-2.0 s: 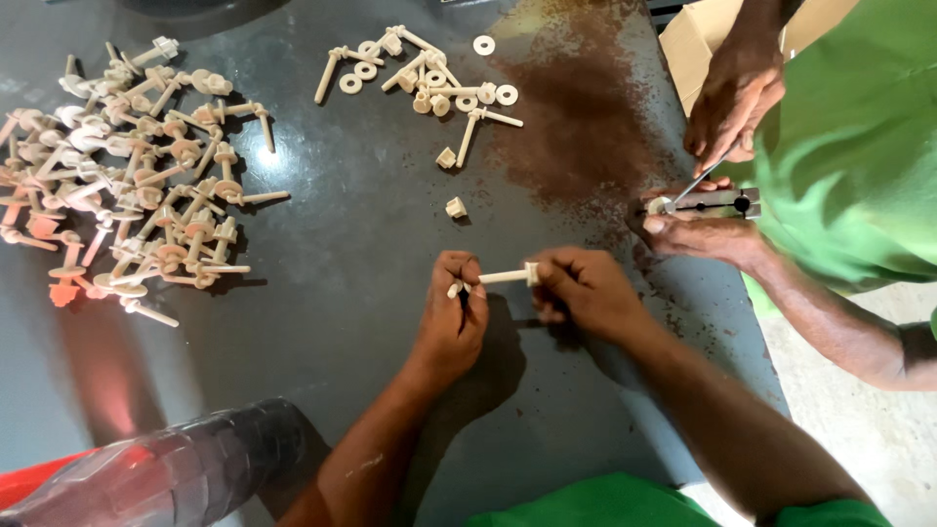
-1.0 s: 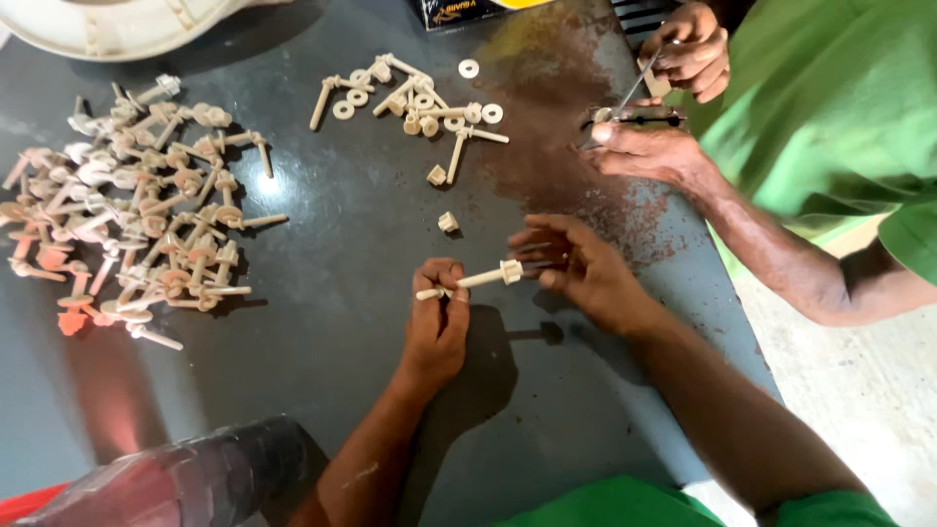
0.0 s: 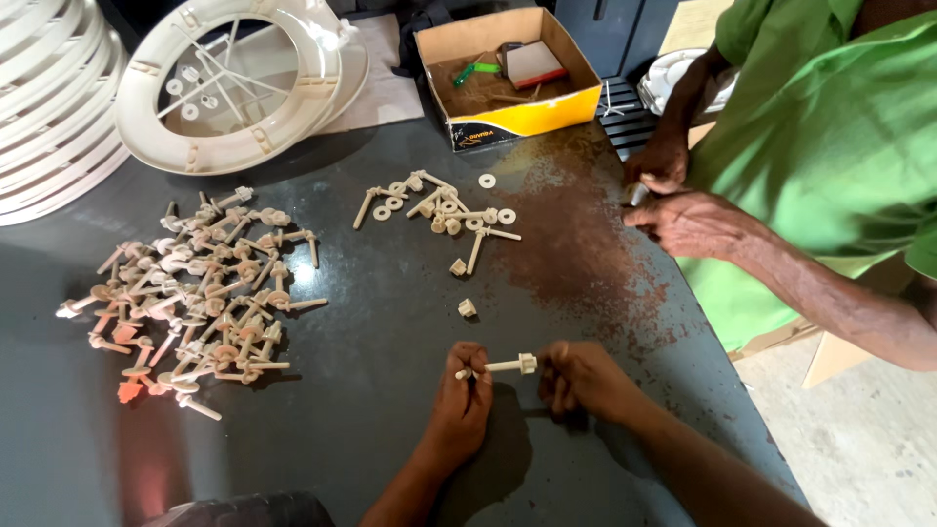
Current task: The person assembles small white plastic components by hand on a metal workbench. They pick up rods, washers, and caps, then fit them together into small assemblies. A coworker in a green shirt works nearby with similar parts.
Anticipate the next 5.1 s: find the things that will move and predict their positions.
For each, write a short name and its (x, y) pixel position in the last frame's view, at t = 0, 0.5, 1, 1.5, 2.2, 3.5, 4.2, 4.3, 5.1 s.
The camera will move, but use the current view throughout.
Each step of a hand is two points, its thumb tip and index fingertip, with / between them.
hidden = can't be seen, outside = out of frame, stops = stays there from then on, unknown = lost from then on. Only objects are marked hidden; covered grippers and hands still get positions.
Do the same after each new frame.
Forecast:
white L-shaped plastic bolt: (493, 367) (491, 363) (495, 363) (510, 358) (425, 305) hidden hidden hidden hidden
white plastic cap nut: (527, 363) (520, 357) (524, 360) (534, 355) (455, 296) hidden hidden hidden hidden
white L-shaped plastic bolt: (480, 236) (480, 236) (480, 236) (480, 236) (480, 236) (469, 335) (454, 326) stops
white plastic washer: hidden hidden hidden hidden hidden (476, 227) (476, 227) (476, 232) (479, 276)
left hand: (486, 373)/(482, 372) (482, 371)/(480, 360) (488, 369)/(483, 361) (500, 370)/(493, 361) (446, 333)/(415, 312) (448, 325)/(457, 305) (447, 325)/(446, 319) stops
right hand: (554, 348)/(538, 375) (555, 365)/(541, 334) (527, 364)/(522, 358) (536, 352)/(527, 351) (438, 282)/(457, 300) (500, 342)/(494, 327) (495, 261)/(494, 238) (481, 243)/(481, 220) (490, 277)/(496, 270)

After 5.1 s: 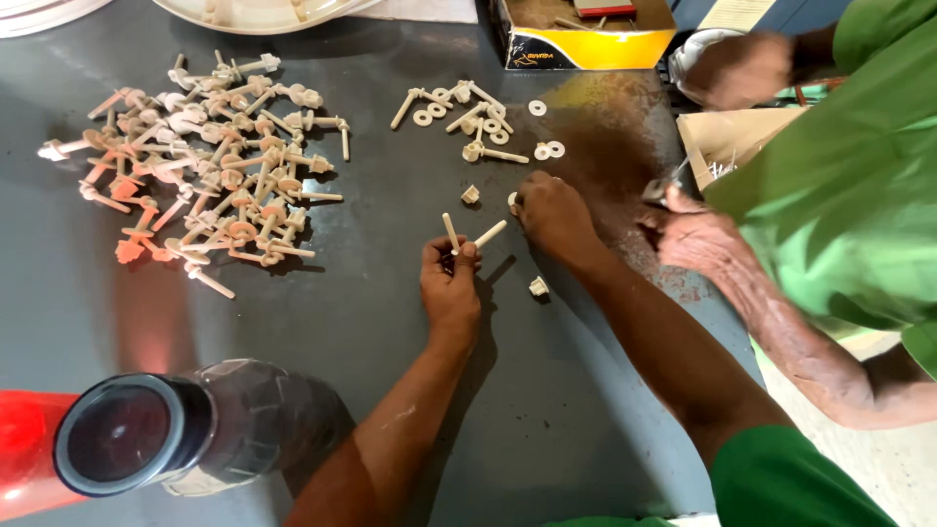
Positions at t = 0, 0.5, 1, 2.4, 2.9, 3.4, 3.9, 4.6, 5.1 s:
white L-shaped plastic bolt: (479, 242) (482, 243) (494, 254) (506, 259) (500, 256) (495, 258) stops
white plastic cap nut: hidden hidden hidden (540, 256) (534, 253) (528, 255) (518, 260) (519, 260) (526, 266)
white plastic washer: (514, 202) (515, 221) (486, 258) (486, 259) hidden hidden hidden hidden hidden
left hand: (469, 243)/(465, 239) (469, 245)/(465, 242) (477, 247)/(479, 245) (493, 257)/(489, 249) (485, 255)/(481, 246) (481, 258)/(476, 250) stops
right hand: (513, 209)/(520, 204) (523, 224)/(512, 211) (492, 260)/(493, 247) (544, 256)/(534, 247) (560, 340)/(542, 325) (575, 294)/(554, 285) (569, 283)/(552, 242) (547, 280)/(538, 254) (526, 257)/(518, 248)

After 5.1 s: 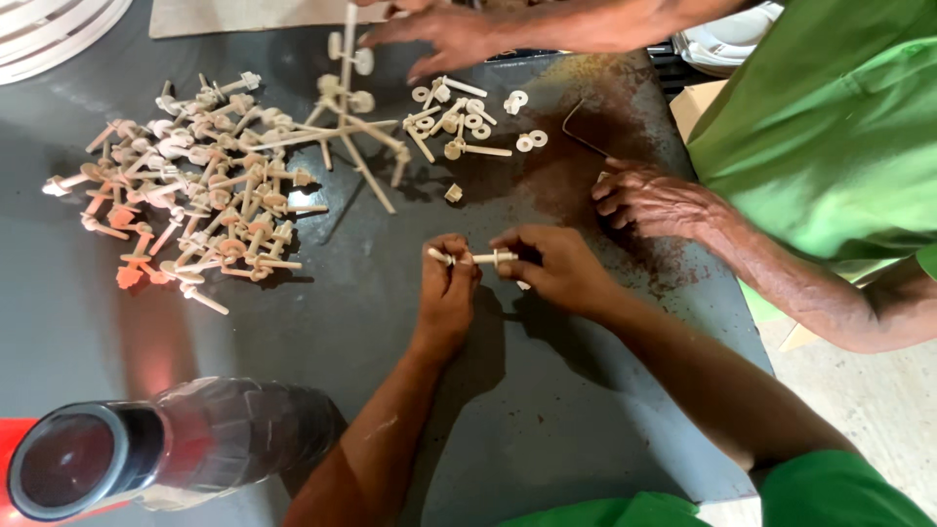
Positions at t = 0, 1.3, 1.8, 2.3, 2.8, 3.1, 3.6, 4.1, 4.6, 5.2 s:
white L-shaped plastic bolt: (477, 259) (295, 135) stops
white plastic cap nut: (523, 284) (523, 284) (523, 284) (523, 284) (523, 284) (523, 284) (523, 284) (523, 284) (524, 287) (513, 241)
white L-shaped plastic bolt: (485, 151) hidden (474, 176) (464, 250) (452, 242) (461, 237) (478, 248) (467, 243) (465, 243) (473, 251)
white plastic washer: (482, 130) (482, 130) (482, 130) (482, 130) (486, 192) (496, 204) stops
white plastic washer: hidden hidden (465, 122) (465, 122) (492, 177) (509, 210) (498, 237) (457, 246) (444, 252) hidden
white plastic cap nut: (454, 149) hidden (459, 176) (452, 192) stops
left hand: (465, 258)/(460, 248) (432, 242)/(421, 229) (432, 242)/(428, 231) (442, 237)/(439, 216) (434, 238)/(427, 217) (443, 241)/(437, 220) (468, 249)/(464, 226) (457, 243)/(462, 231) (453, 249)/(449, 245) (466, 263)/(459, 253)
right hand: (504, 251)/(500, 242) (432, 144)/(420, 126) (479, 187)/(468, 172) (483, 202)/(466, 190) (496, 208)/(495, 209) (511, 213)/(507, 182) (510, 231)/(505, 192) (486, 235)/(473, 206) (522, 310)/(514, 286) (511, 252)/(514, 234)

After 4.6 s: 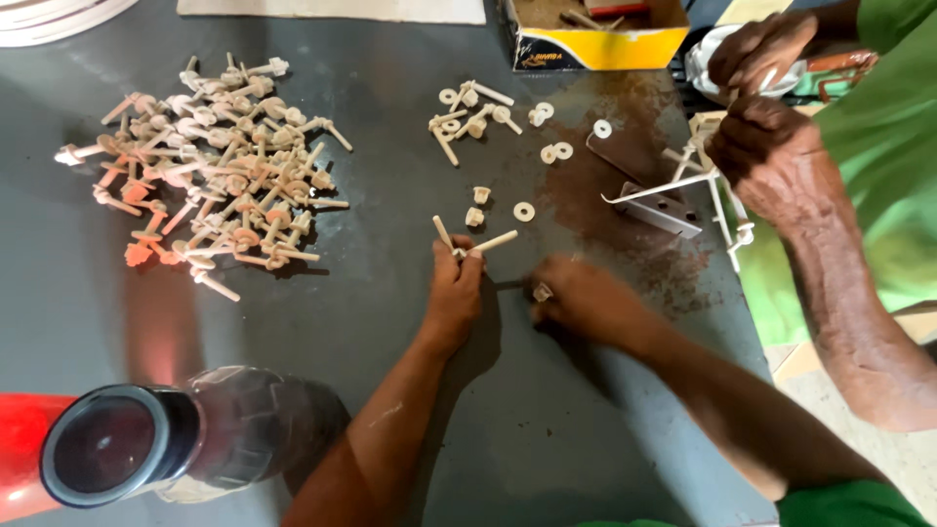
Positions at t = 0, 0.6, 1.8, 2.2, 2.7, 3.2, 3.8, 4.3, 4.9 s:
white plastic cap nut: (542, 293) (533, 246) (531, 261) (535, 283) (545, 296) (539, 293) (537, 285) (534, 275) (535, 271)
white L-shaped plastic bolt: (485, 246) (492, 255) (498, 263) (498, 275) (511, 286) (510, 283) (505, 281) stops
left hand: (472, 251)/(468, 247) (484, 266)/(477, 255) (494, 272)/(489, 265) (502, 281)/(499, 269) (506, 285)/(506, 274) (505, 284)/(505, 276) (508, 282)/(497, 277) (499, 274)/(487, 270) (499, 270)/(483, 271)
right hand: (538, 316)/(531, 292) (530, 257)/(535, 240) (679, 241)/(789, 172) (537, 290)/(532, 274) (539, 282)/(534, 286) (540, 285)/(537, 285) (559, 282)/(564, 183) (540, 307)/(536, 256) (537, 299)/(541, 273)

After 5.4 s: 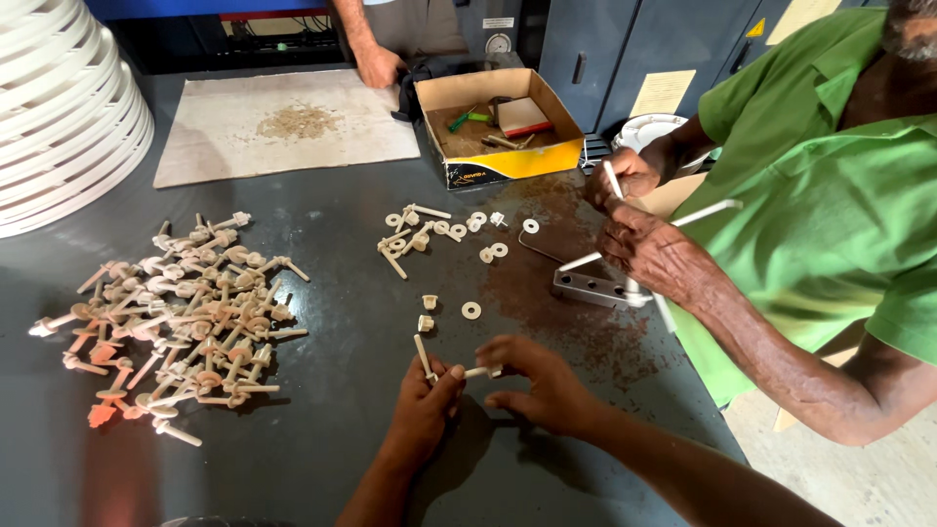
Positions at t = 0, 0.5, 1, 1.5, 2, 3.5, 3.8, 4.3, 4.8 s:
right hand: (491, 394)/(485, 363) (491, 386)/(491, 377) (490, 384)/(484, 367) (495, 354)/(492, 361) (510, 392)/(501, 354) (495, 386)/(491, 371) (493, 376)/(490, 355) (490, 380)/(490, 371) (483, 361)/(494, 376)

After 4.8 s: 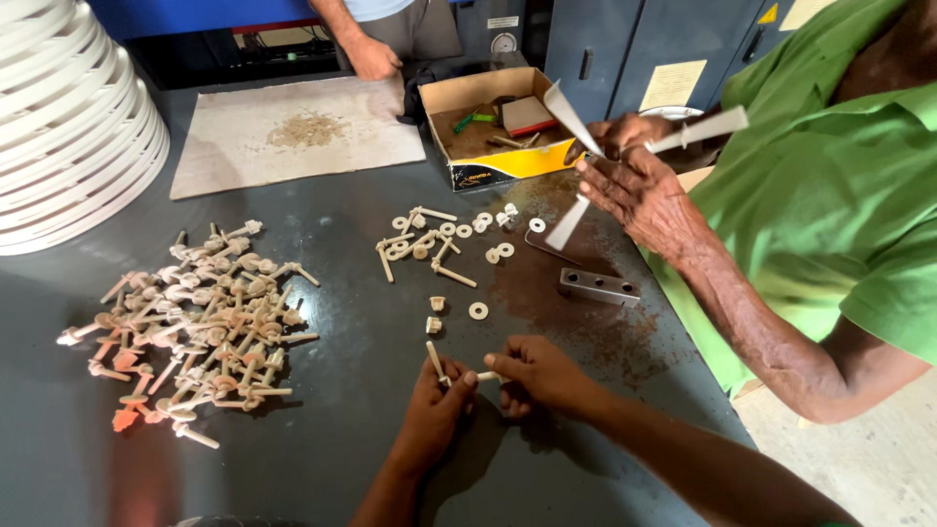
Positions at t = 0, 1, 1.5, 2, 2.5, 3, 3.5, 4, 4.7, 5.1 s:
white plastic cap nut: (502, 375) (483, 362) (492, 379) (508, 389) (521, 395) (508, 390) (486, 383) (358, 303) hidden hidden
white L-shaped plastic bolt: (477, 378) (461, 369) (470, 383) (485, 388) (499, 399) (487, 393) (462, 390) (318, 311) hidden hidden
white L-shaped plastic bolt: (447, 272) (447, 272) (447, 272) (447, 272) (447, 272) (447, 272) (447, 272) (437, 303) (422, 350) (400, 339)
left hand: (469, 374)/(456, 376) (457, 369)/(446, 370) (467, 375)/(458, 378) (481, 388)/(470, 389) (497, 399)/(484, 398) (482, 392)/(473, 389) (459, 381)/(452, 378) (438, 367)/(400, 347) (409, 355)/(400, 342) (383, 343)/(376, 342)
right hand: (492, 361)/(504, 376) (547, 416)/(528, 414) (516, 410)/(508, 367) (509, 404)/(504, 381) (508, 386)/(501, 394) (502, 374)/(499, 367) (481, 393)/(476, 367) (361, 250)/(367, 265) (443, 346)/(421, 334) (480, 220)/(469, 208)

